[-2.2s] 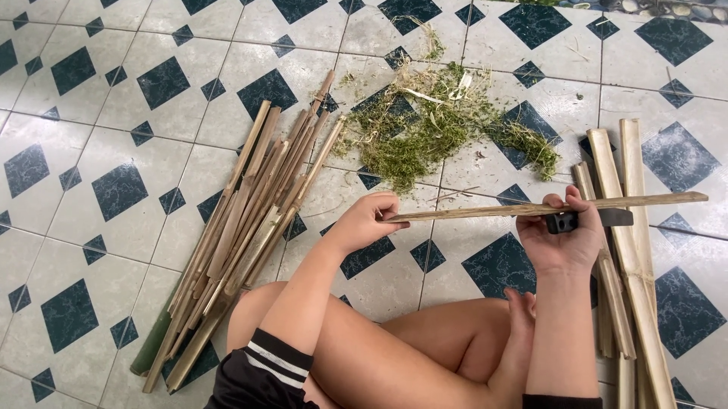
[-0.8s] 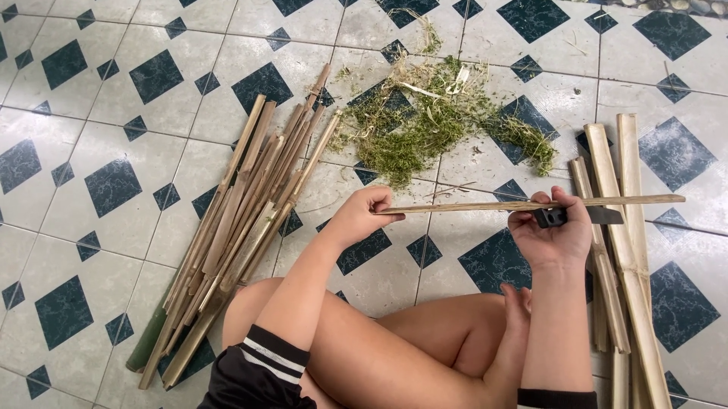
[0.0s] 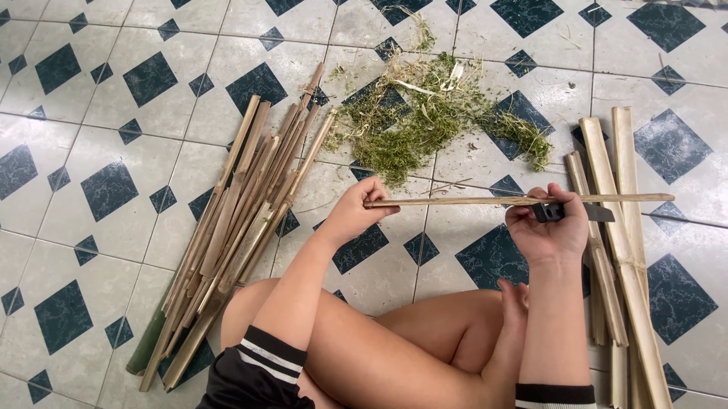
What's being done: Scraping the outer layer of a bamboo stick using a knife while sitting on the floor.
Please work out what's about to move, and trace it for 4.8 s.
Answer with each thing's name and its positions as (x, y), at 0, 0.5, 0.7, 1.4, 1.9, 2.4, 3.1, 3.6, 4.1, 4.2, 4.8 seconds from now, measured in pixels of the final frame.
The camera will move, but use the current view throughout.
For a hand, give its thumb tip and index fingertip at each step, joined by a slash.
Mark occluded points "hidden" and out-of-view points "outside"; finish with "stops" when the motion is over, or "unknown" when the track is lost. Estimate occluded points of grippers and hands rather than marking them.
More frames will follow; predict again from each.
flat brown bamboo strip: (519, 201) (467, 183) (381, 170) (379, 201) (367, 225) (362, 219) (377, 229) (372, 229) (377, 228) (379, 228) (370, 237)
black-handled knife: (574, 211) (533, 171) (515, 182) (462, 155) (440, 170) (501, 147) (460, 171) (496, 159) (469, 158) (467, 158) (444, 180)
left hand: (399, 211)/(370, 202) (417, 170)/(438, 151) (332, 152)/(355, 164) (408, 192)/(403, 205) (403, 216)/(388, 232) (392, 201)/(384, 222) (407, 212)/(404, 232) (400, 210)/(397, 229) (406, 211)/(405, 233) (406, 214)/(404, 234) (399, 217)/(397, 235)
right hand: (558, 189)/(558, 189) (501, 180)/(490, 184) (505, 180)/(495, 191) (473, 188)/(488, 178) (456, 198)/(467, 188) (508, 176)/(505, 186) (472, 192)/(482, 196) (502, 182)/(502, 191) (482, 183)/(492, 190) (477, 186)/(482, 193) (463, 199)/(469, 203)

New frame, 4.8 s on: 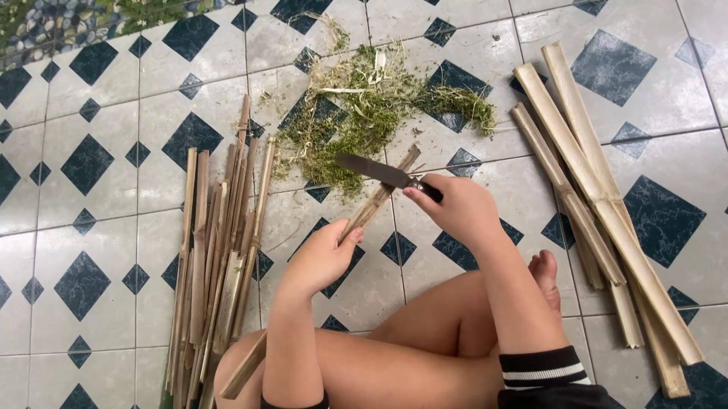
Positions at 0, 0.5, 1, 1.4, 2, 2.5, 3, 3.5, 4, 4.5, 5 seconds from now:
flat brown bamboo strip: (330, 259) (331, 253) (315, 241) (340, 221) (346, 210) (344, 211) (356, 202) (352, 210) (351, 210) (342, 206) (343, 205)
black-handled knife: (390, 176) (398, 181) (428, 142) (395, 179) (397, 182) (397, 187) (391, 195) (396, 187) (393, 184) (407, 159) (422, 143)
left hand: (353, 230)/(358, 247) (354, 233)/(358, 258) (338, 219)/(325, 237) (355, 207)/(346, 196) (362, 208)/(360, 187) (361, 208)/(363, 191) (362, 203)/(359, 204) (365, 206)/(360, 206) (362, 205)/(357, 204) (345, 194)/(349, 150) (346, 193)/(361, 148)
right hand: (413, 191)/(424, 190) (417, 194)/(431, 197) (437, 170)/(455, 174) (422, 201)/(432, 197) (425, 208)/(432, 198) (424, 215)/(432, 197) (422, 216)/(425, 202) (428, 210)/(433, 202) (430, 203)/(437, 202) (435, 185)/(448, 191) (436, 168)/(448, 193)

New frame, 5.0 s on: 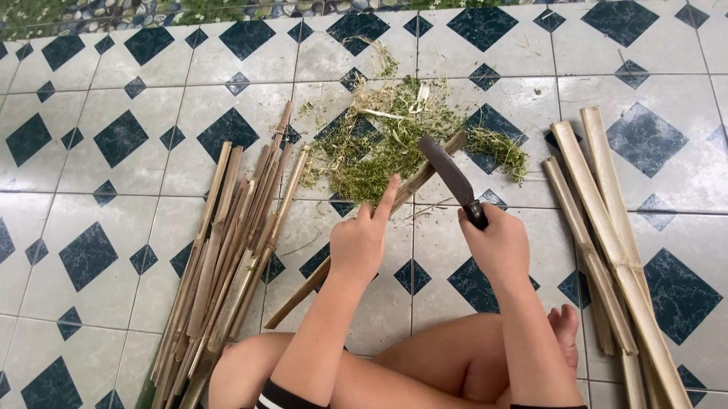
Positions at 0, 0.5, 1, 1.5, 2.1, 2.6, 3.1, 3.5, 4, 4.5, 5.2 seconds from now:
flat brown bamboo strip: (369, 227) (376, 225) (377, 228) (363, 243) (359, 253) (352, 247) (342, 255) (340, 266) (345, 271) (346, 269) (353, 256)
black-handled knife: (455, 182) (456, 179) (458, 187) (455, 192) (461, 184) (473, 174) (451, 185) (414, 211) (410, 212) (410, 217) (417, 207)
left hand: (372, 216)/(397, 177) (380, 220)/(415, 192) (377, 229)/(398, 190) (375, 239)/(394, 210) (375, 246)/(391, 217) (363, 240)/(382, 211) (374, 233)/(375, 220) (378, 237)/(377, 228) (382, 240)/(382, 239) (383, 241)/(382, 239) (390, 231)/(375, 248)
right hand: (465, 207)/(473, 233) (464, 205)/(472, 230) (473, 217)/(474, 228) (475, 224)/(479, 223) (478, 218)/(476, 224) (480, 214)/(481, 225) (460, 204)/(474, 216) (431, 227)/(444, 232) (429, 228)/(447, 236) (426, 229)/(444, 243) (433, 225)/(442, 227)

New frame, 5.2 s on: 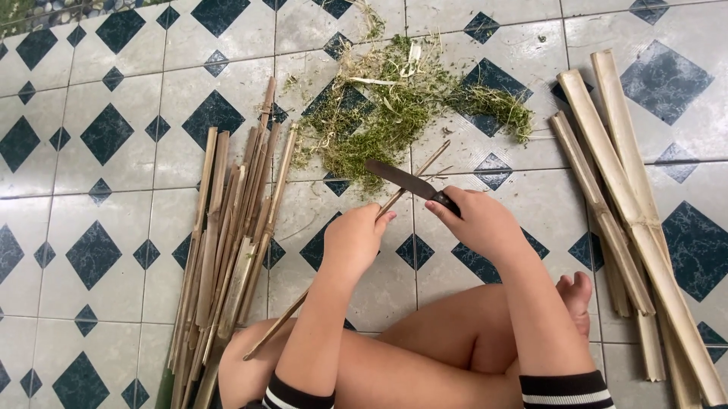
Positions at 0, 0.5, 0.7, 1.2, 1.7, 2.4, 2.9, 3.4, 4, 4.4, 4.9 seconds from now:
flat brown bamboo strip: (351, 243) (349, 248) (353, 248) (359, 253) (358, 248) (354, 254) (351, 254) (348, 259) (351, 261) (351, 262) (360, 268)
black-handled knife: (415, 185) (441, 168) (418, 184) (447, 165) (443, 174) (444, 172) (439, 180) (429, 190) (428, 196) (430, 201) (418, 208)
left hand: (388, 213)/(373, 232) (383, 224)/(369, 235) (384, 224)/(372, 235) (387, 226)/(380, 235) (384, 226)/(376, 206) (383, 226)/(380, 212) (381, 221)/(378, 226) (380, 222)/(378, 229) (382, 224)/(380, 228) (386, 227)/(383, 230) (389, 236)/(389, 222)
right hand: (432, 203)/(444, 204) (462, 199)/(469, 188) (450, 212)/(453, 199) (465, 203)/(476, 201) (472, 203)/(483, 198) (460, 200)/(480, 199) (456, 197)/(473, 197) (448, 205)/(464, 206) (444, 211)/(463, 209) (443, 215)/(464, 217) (433, 229)/(453, 241)

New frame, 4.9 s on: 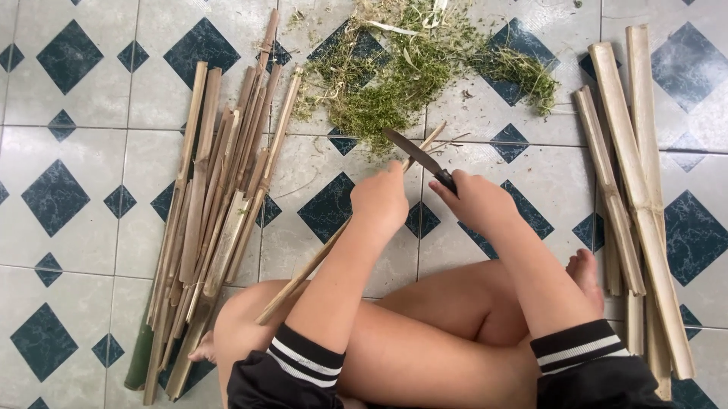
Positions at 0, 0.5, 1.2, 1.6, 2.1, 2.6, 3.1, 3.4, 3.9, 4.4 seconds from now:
flat brown bamboo strip: (355, 219) (359, 229) (360, 227) (359, 233) (358, 229) (361, 234) stops
black-handled knife: (423, 159) (419, 160) (437, 143) (435, 138) (438, 145) (421, 158) (451, 140) (443, 148) (417, 178) (422, 170)
left hand: (390, 188)/(389, 171) (401, 185)/(397, 185) (404, 185)/(400, 181) (404, 185)/(402, 180) (402, 182)/(403, 176) (406, 183)/(404, 184) (407, 186)/(400, 185) (408, 186)/(398, 191) (404, 195)/(404, 200) (401, 203)/(398, 184)
right hand: (438, 184)/(456, 198) (439, 174)/(453, 194) (452, 156)/(467, 173) (446, 154)/(460, 172) (447, 156)/(463, 173) (436, 166)/(450, 189) (470, 172)/(483, 177) (473, 182)/(476, 182) (451, 212)/(460, 219) (459, 202)/(463, 209)

